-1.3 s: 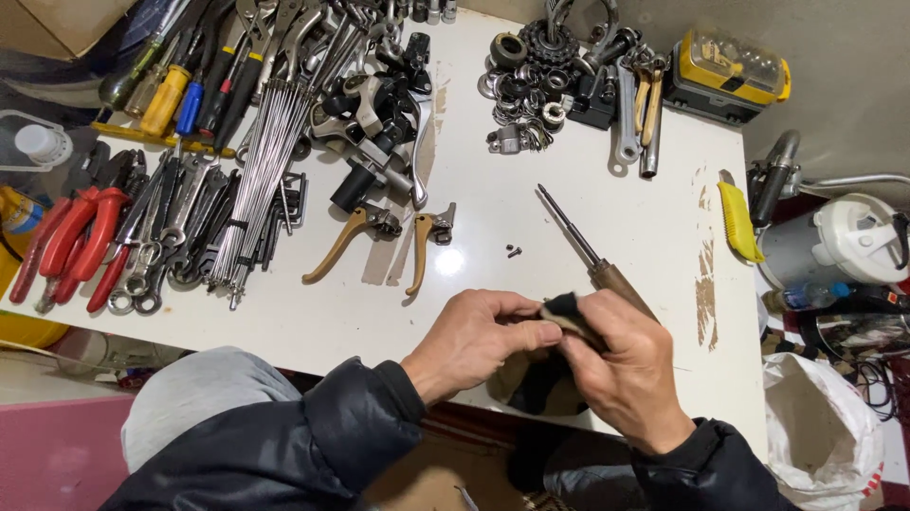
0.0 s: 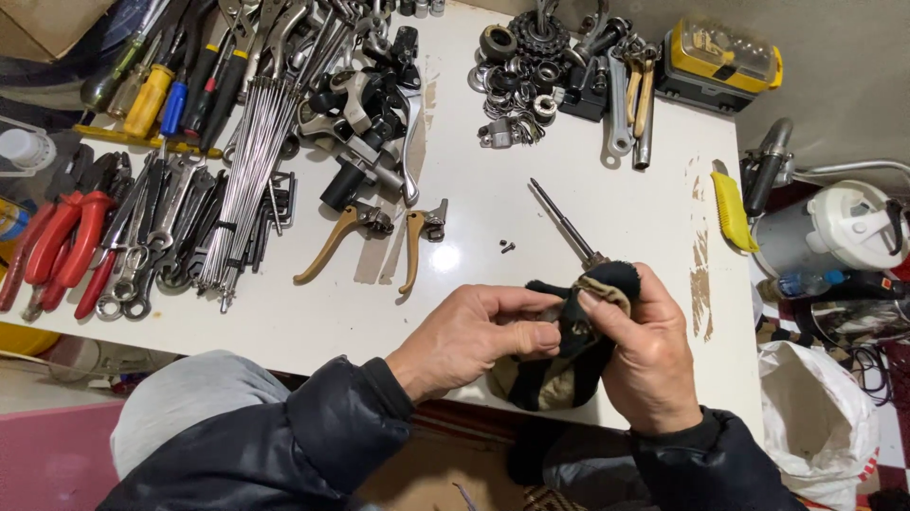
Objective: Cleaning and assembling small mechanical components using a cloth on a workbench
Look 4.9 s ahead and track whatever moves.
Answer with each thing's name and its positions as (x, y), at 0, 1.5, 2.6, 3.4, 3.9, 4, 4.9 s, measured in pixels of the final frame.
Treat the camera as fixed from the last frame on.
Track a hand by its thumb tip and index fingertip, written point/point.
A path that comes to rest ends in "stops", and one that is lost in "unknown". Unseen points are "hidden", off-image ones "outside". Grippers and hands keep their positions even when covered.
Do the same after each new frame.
black and tan striped cloth: (562, 348) (556, 354) (552, 362) (545, 361) (556, 356) (557, 357) (536, 357)
small metal lever part: (547, 312) hidden (528, 330) (537, 318) (543, 309) (540, 317) hidden
left hand: (553, 336)/(567, 302) (550, 324)/(556, 321) (537, 300)/(554, 291) (527, 312)/(547, 283) (540, 313)/(554, 287) (535, 305)/(546, 278) (552, 314)/(556, 284)
right hand: (585, 297)/(592, 280) (564, 330)/(558, 325) (545, 317)/(547, 305) (538, 334)/(530, 312) (563, 325)/(562, 310) (571, 319)/(575, 301) (559, 324)/(554, 306)

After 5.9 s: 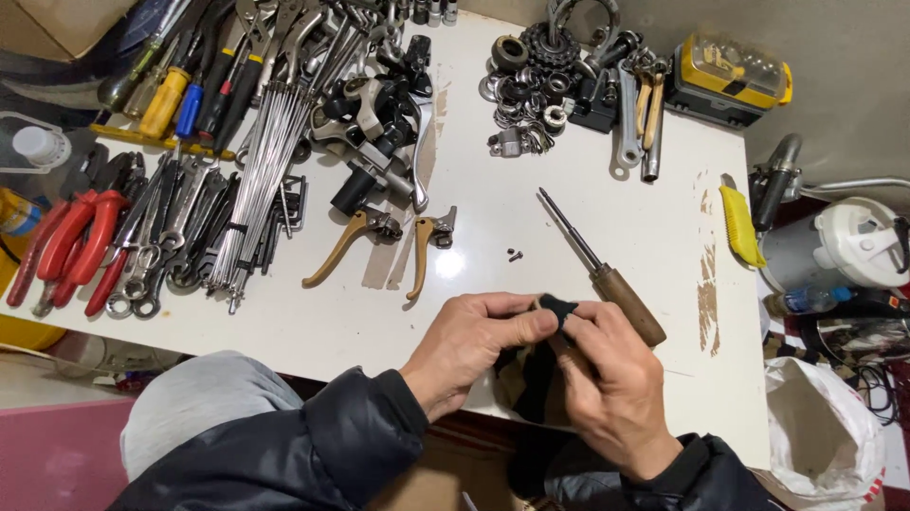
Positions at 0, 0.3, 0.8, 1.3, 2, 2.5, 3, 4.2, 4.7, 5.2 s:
black and tan striped cloth: (536, 369) (553, 372) (532, 365) (566, 360) (570, 362) (537, 368) (565, 349) (538, 368) stops
left hand: (553, 319)/(558, 302) (560, 347)/(559, 307) (557, 325)/(560, 300) (565, 340)/(567, 291) (562, 342)/(564, 299) (562, 341)/(561, 317) (538, 303)/(554, 293) (558, 334)/(562, 323) (559, 334)/(563, 327) (556, 334)/(560, 333)
right hand: (564, 341)/(552, 317) (570, 341)/(545, 313) (566, 334)/(560, 313) (606, 322)/(597, 288) (607, 332)/(598, 307) (563, 328)/(560, 318) (607, 301)/(610, 281) (568, 331)/(578, 341) (559, 328)/(555, 310) (554, 326)/(555, 322)

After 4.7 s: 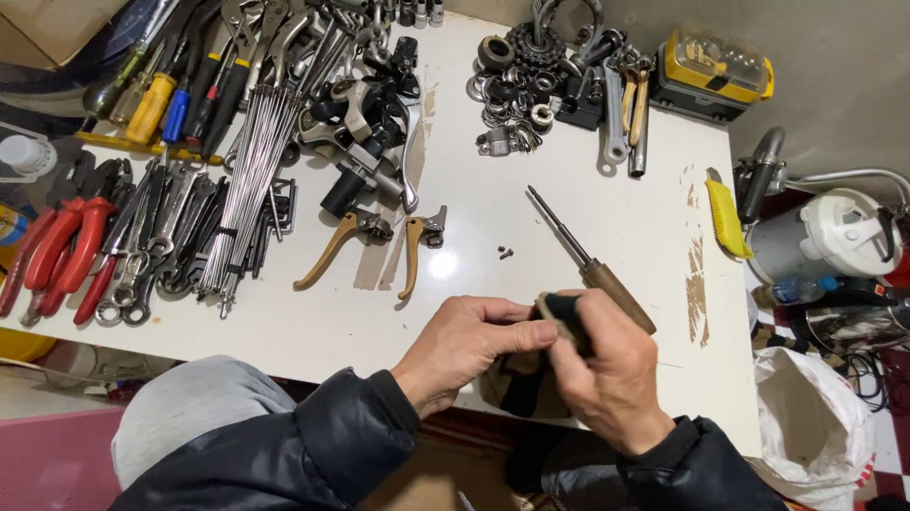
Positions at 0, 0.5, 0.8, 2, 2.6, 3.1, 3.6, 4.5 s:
black and tan striped cloth: (529, 365) (532, 368) (554, 352) (536, 368) (564, 345) (555, 352) (553, 352) (529, 358)
small metal lever part: hidden hidden (544, 303) hidden (529, 337) (548, 339) (509, 276) (521, 300)
left hand: (554, 330)/(558, 322) (551, 330)/(555, 329) (536, 311)/(553, 307) (527, 348)/(528, 344) (525, 320)/(539, 307) (536, 331)/(552, 312) (493, 301)/(517, 265) (511, 310)/(527, 293)
right hand: (553, 324)/(550, 306) (548, 322)/(550, 317) (577, 312)/(575, 290) (538, 334)/(529, 332) (610, 284)/(608, 272) (573, 306)/(566, 278) (580, 328)/(573, 305) (545, 328)/(545, 323)

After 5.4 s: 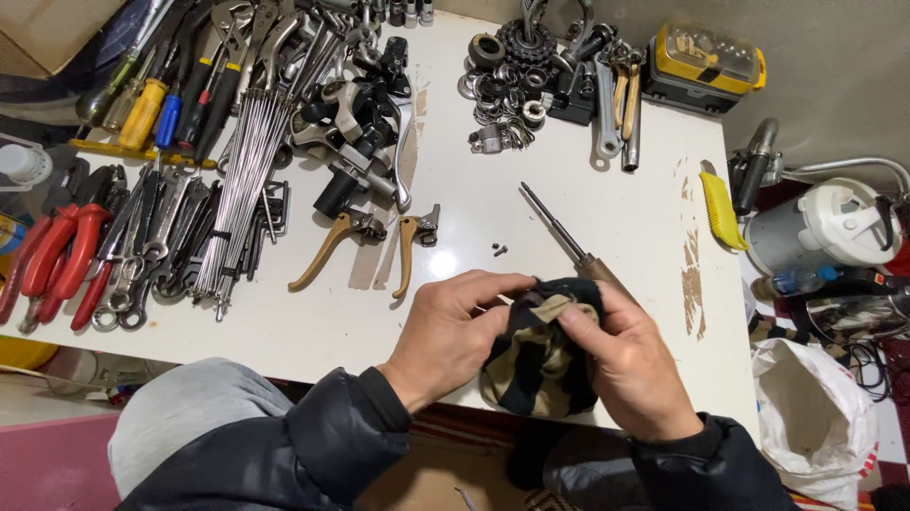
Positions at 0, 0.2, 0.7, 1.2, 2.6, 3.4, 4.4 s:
black and tan striped cloth: (540, 351) (539, 355) (534, 357) (525, 360) (535, 350) (537, 358) (540, 369)
small metal lever part: hidden hidden (543, 300) (539, 291) hidden (535, 295) (532, 316)
left hand: (504, 309)/(533, 284) (498, 312)/(536, 293) (519, 305)/(531, 292) (531, 321)/(541, 284) (526, 311)/(528, 278) (531, 314)/(536, 277) (529, 327)/(539, 285)
right hand: (564, 311)/(551, 298) (556, 318)/(534, 310) (554, 323)/(564, 336) (536, 328)/(538, 312) (543, 312)/(536, 297) (549, 310)/(535, 298) (546, 324)/(546, 333)

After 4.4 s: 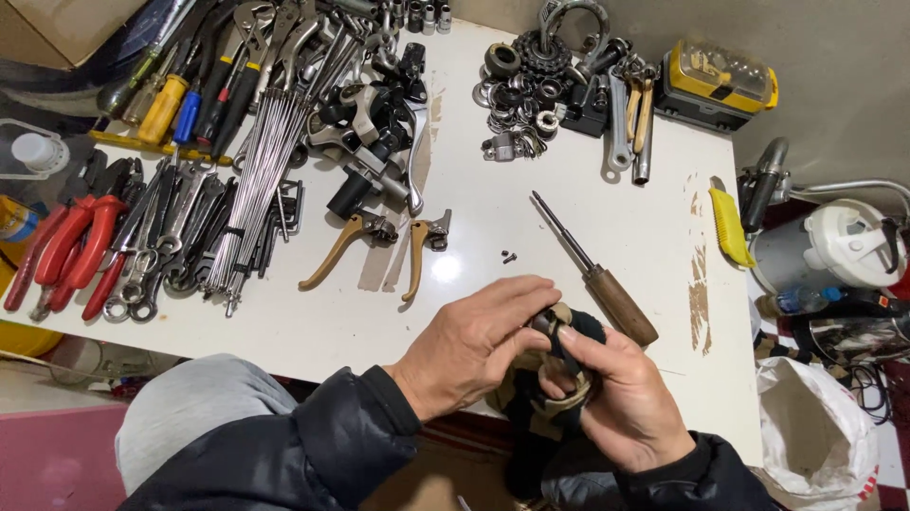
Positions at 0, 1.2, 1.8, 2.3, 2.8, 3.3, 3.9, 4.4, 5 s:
left hand: (544, 335)/(556, 293) (547, 332)/(555, 335) (552, 316)/(555, 355) (557, 332)/(568, 339) (554, 347)/(554, 358) (537, 310)/(551, 339) (543, 318)/(547, 344) (541, 313)/(552, 334) (542, 312)/(559, 330)
right hand: (560, 333)/(559, 341) (557, 352)/(554, 358) (553, 342)/(553, 316) (576, 325)/(573, 313) (566, 360)/(531, 330) (569, 353)/(548, 332) (562, 349)/(554, 330) (545, 340)/(552, 338) (550, 341)/(556, 331)

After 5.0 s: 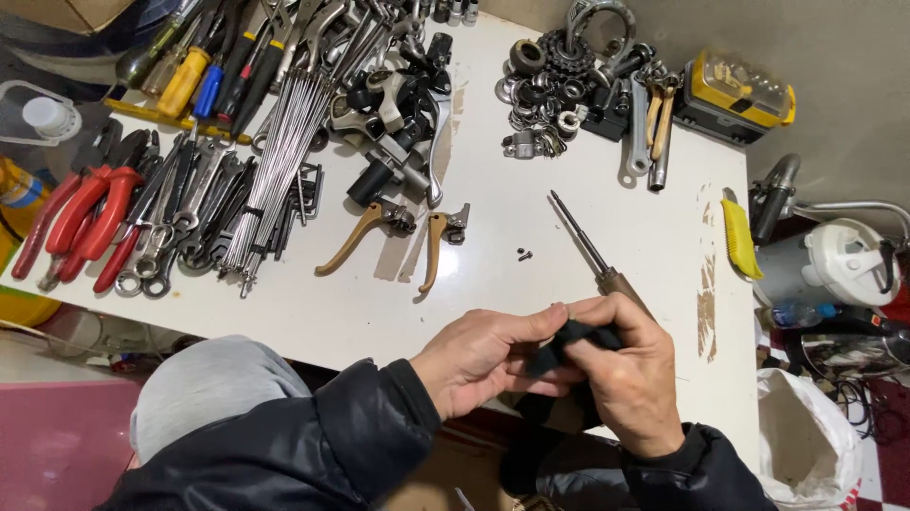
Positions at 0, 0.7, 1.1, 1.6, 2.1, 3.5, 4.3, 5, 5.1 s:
black and tan striped cloth: (566, 376) (575, 379) (576, 361) (614, 387) (606, 385) (611, 382) (593, 393) (602, 374) (602, 376)
small metal lever part: (568, 318) (568, 317) (601, 299) (636, 314) (634, 305) (631, 304) (588, 315) (544, 302) (541, 305)
left hand: (565, 311)/(577, 330) (569, 319)/(580, 346) (525, 376)/(529, 345) (133, 501)/(143, 471) unknown
right hand: (567, 340)/(574, 331) (580, 350)/(580, 338) (613, 314)/(627, 302) (634, 325)/(643, 307) (635, 314)/(648, 299) (637, 310)/(648, 298) (594, 341)/(591, 306) (622, 295)/(633, 272) (625, 286)/(639, 275)

